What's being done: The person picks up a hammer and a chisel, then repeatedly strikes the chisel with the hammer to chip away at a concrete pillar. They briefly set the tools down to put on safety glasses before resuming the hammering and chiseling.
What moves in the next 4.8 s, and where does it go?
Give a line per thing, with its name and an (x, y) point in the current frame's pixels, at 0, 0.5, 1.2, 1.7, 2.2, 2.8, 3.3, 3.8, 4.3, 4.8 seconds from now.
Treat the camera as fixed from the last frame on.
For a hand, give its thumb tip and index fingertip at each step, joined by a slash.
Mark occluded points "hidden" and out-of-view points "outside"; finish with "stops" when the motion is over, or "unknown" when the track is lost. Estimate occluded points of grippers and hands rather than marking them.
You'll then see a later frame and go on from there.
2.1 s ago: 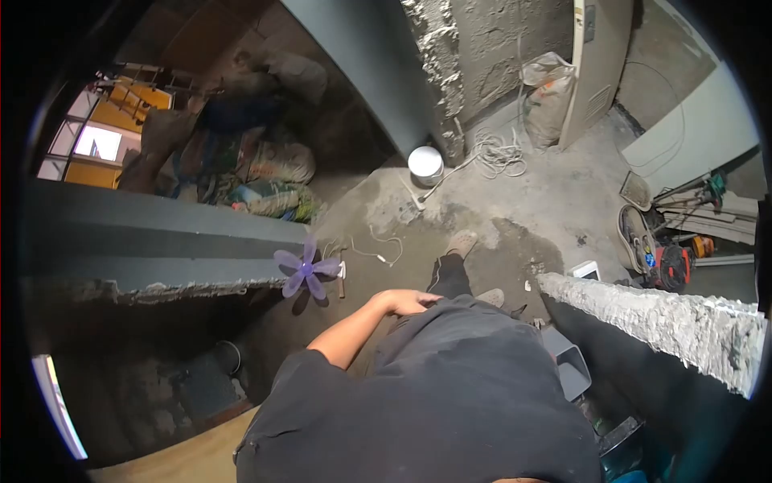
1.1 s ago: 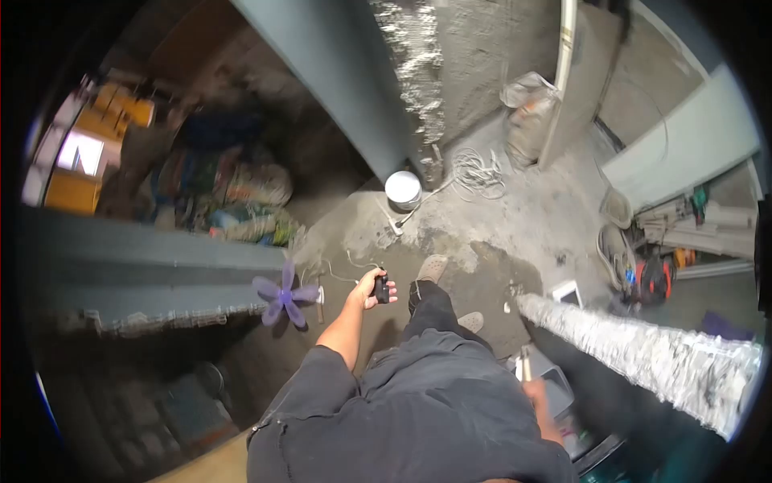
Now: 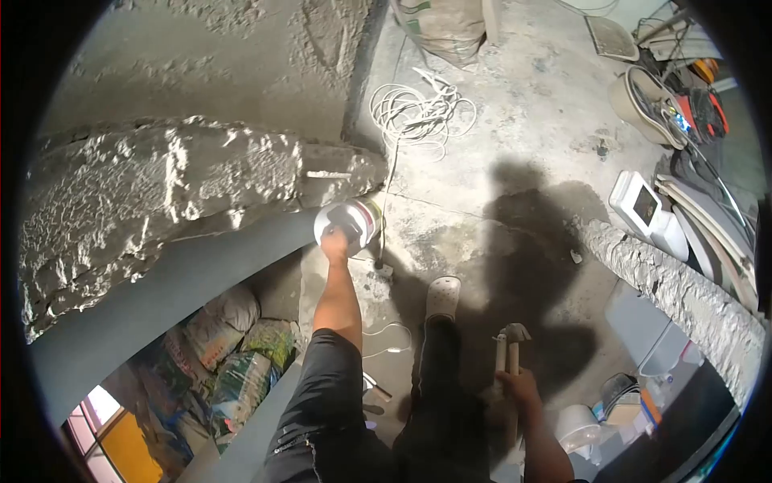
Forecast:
claw hammer with wooden handle: (514, 368) (532, 438) outside outside hidden hidden hidden hidden hidden hidden
chisel with white pipe handle: (501, 359) (527, 425) outside hidden hidden hidden hidden hidden hidden hidden
left hand: (337, 225)/(334, 225) (438, 346)/(437, 344) outside unknown
right hand: (498, 372)/(503, 375) (522, 430)/(521, 434) outside outside unknown

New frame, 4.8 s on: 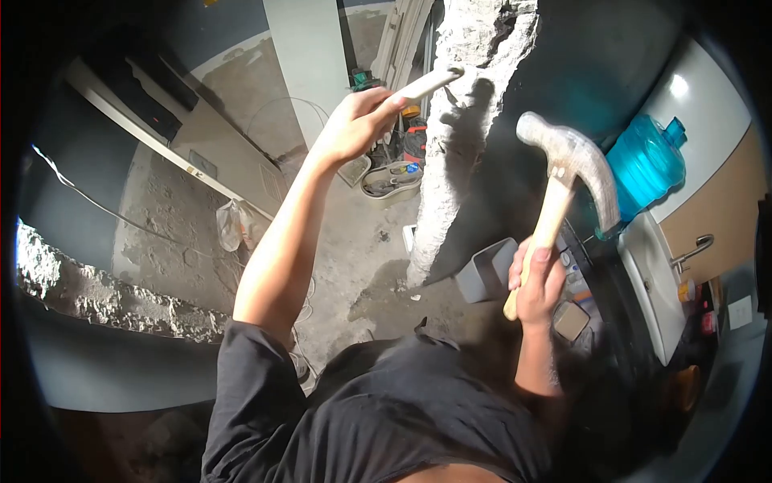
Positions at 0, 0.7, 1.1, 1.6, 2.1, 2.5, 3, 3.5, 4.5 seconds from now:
claw hammer with wooden handle: (554, 209) (503, 159) (589, 183) (564, 152) (575, 129) (534, 145) (569, 247) (535, 258) (535, 249)
chisel with white pipe handle: (422, 87) (442, 104) (444, 67) (433, 87) (437, 91) (436, 91) (431, 108) (437, 92) (436, 106)
left hand: (401, 91)/(400, 109) (428, 114)/(412, 121) (419, 85)/(420, 86) (421, 97)/(404, 98) (428, 101)/(408, 99) (425, 102)/(407, 98) (422, 125)/(417, 135) (435, 117)/(415, 123) (414, 124)/(406, 124)
right hand: (542, 245)/(524, 254) (499, 180)/(504, 198) (567, 220)/(547, 223) (547, 200)/(535, 206) (550, 175)/(538, 177) (513, 181)/(508, 190) (546, 258)/(526, 260) (517, 274)/(512, 286) (510, 246)/(512, 254)

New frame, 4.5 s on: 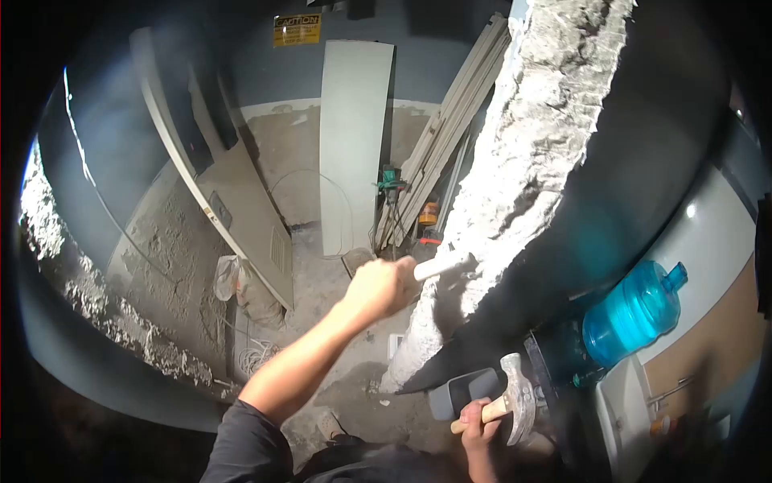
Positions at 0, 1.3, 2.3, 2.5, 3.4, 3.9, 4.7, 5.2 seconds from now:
claw hammer with wooden handle: (497, 409) (561, 441) (530, 393) (506, 395) (458, 405) (458, 408) (479, 408) (502, 409)
chisel with white pipe handle: (438, 266) (438, 249) (433, 251) (435, 252) (435, 301) (435, 292) (467, 310) (468, 308)
left hand: (412, 280)/(404, 278) (407, 264)/(394, 248) (394, 264)/(393, 240) (394, 263)/(399, 230) (424, 318)/(417, 300) (423, 309)/(409, 302) (449, 329)/(446, 307) (449, 325)/(445, 303)
right hand: (474, 404)/(475, 410) (524, 389)/(515, 392) (485, 371)/(485, 379) (465, 359)/(464, 360) (433, 415)/(438, 419) (436, 406)/(442, 409) (462, 414)/(459, 415) (492, 424)/(475, 396)

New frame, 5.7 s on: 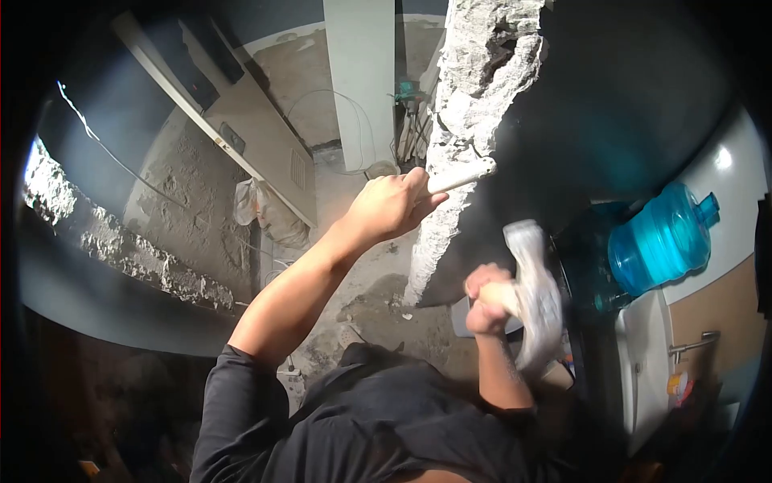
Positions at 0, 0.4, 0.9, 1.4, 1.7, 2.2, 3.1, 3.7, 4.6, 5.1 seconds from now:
claw hammer with wooden handle: (507, 297) (479, 259) (497, 284) (491, 243) (514, 310) (495, 241) (563, 316) (521, 276) (511, 275) (521, 303)
chisel with white pipe handle: (457, 178) (450, 174) (456, 173) (458, 176) (460, 175) (461, 175) (464, 175) (476, 182) (454, 178) (461, 175)
left hand: (440, 197)/(412, 191) (435, 196)/(406, 187) (442, 195)/(413, 189) (442, 197)/(414, 191) (443, 199)/(417, 194) (451, 202)/(423, 200) (456, 201)/(430, 200) (467, 216)/(446, 215) (435, 195)/(430, 177) (439, 193)/(433, 175)
right hand: (486, 316)/(478, 284) (465, 270)/(458, 272) (485, 292)/(471, 278) (477, 262)/(469, 267) (491, 302)/(473, 275) (499, 268)/(471, 261) (553, 336)/(514, 305) (520, 290)/(480, 285) (511, 294)/(477, 283) (508, 320)/(479, 290)

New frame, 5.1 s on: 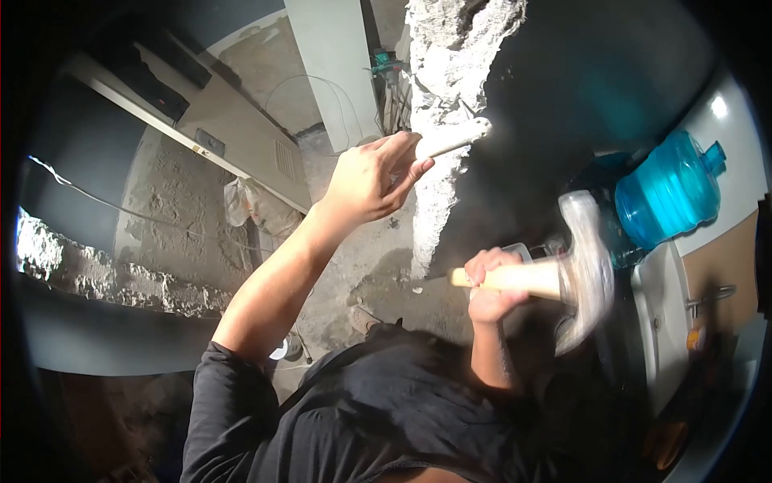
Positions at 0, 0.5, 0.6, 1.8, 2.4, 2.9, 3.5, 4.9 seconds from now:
claw hammer with wooden handle: (537, 278) (510, 297) (480, 212) (527, 287) (474, 213) (498, 240) (533, 283) (537, 293)
left hand: (427, 163)/(417, 143) (427, 162)/(416, 143) (424, 162)/(414, 144) (420, 158)/(412, 137) (422, 157)/(412, 135) (429, 178)/(415, 170) (431, 174)/(416, 157) (435, 169)/(418, 161)
right hand: (525, 300)/(487, 266) (495, 298)/(464, 257) (466, 238)/(449, 233) (513, 311)/(482, 274) (459, 247)/(450, 245) (490, 258)/(458, 253) (527, 304)/(494, 282) (523, 315)/(494, 271)

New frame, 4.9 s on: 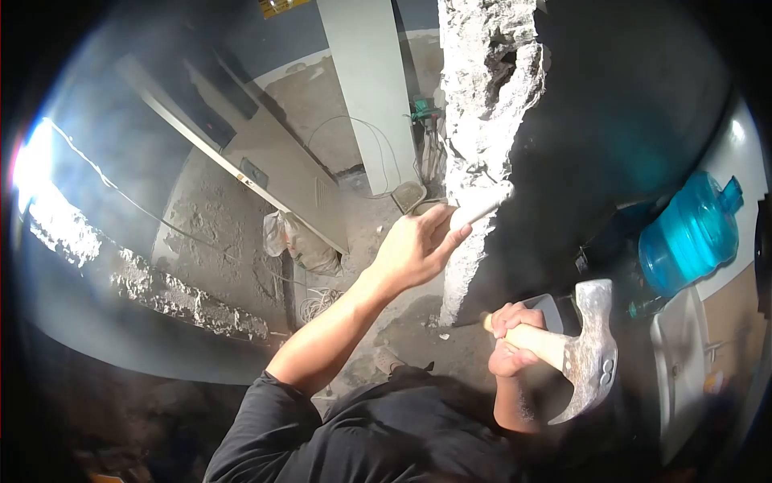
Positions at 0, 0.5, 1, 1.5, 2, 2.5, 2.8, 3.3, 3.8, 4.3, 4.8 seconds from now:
claw hammer with wooden handle: (545, 345) (534, 319) (528, 315) (512, 318) (466, 375) (492, 416) (507, 405) (513, 384) (512, 354) (530, 346) (532, 318)
chisel with white pipe handle: (478, 208) (461, 199) (397, 195) (361, 323) (337, 417) (383, 400) (384, 422) (399, 415) (395, 382) (413, 328) (467, 215)
left hand: (463, 231)/(449, 222) (451, 218)/(443, 199) (383, 211)/(374, 211) (357, 342)/(351, 344) (340, 421)/(337, 430) (384, 407)/(375, 417) (387, 427)/(385, 437) (410, 423)/(408, 428) (407, 395)/(400, 401) (418, 347)/(419, 351) (458, 238)/(452, 218)
right hand: (530, 364)/(509, 324) (530, 337)/(509, 334) (520, 328)/(506, 333) (502, 337)/(505, 335) (467, 388)/(469, 390) (486, 418)/(486, 421) (497, 406)/(500, 410) (512, 397)/(517, 395) (511, 378)/(520, 372) (515, 362)/(522, 368) (515, 340)/(512, 337)

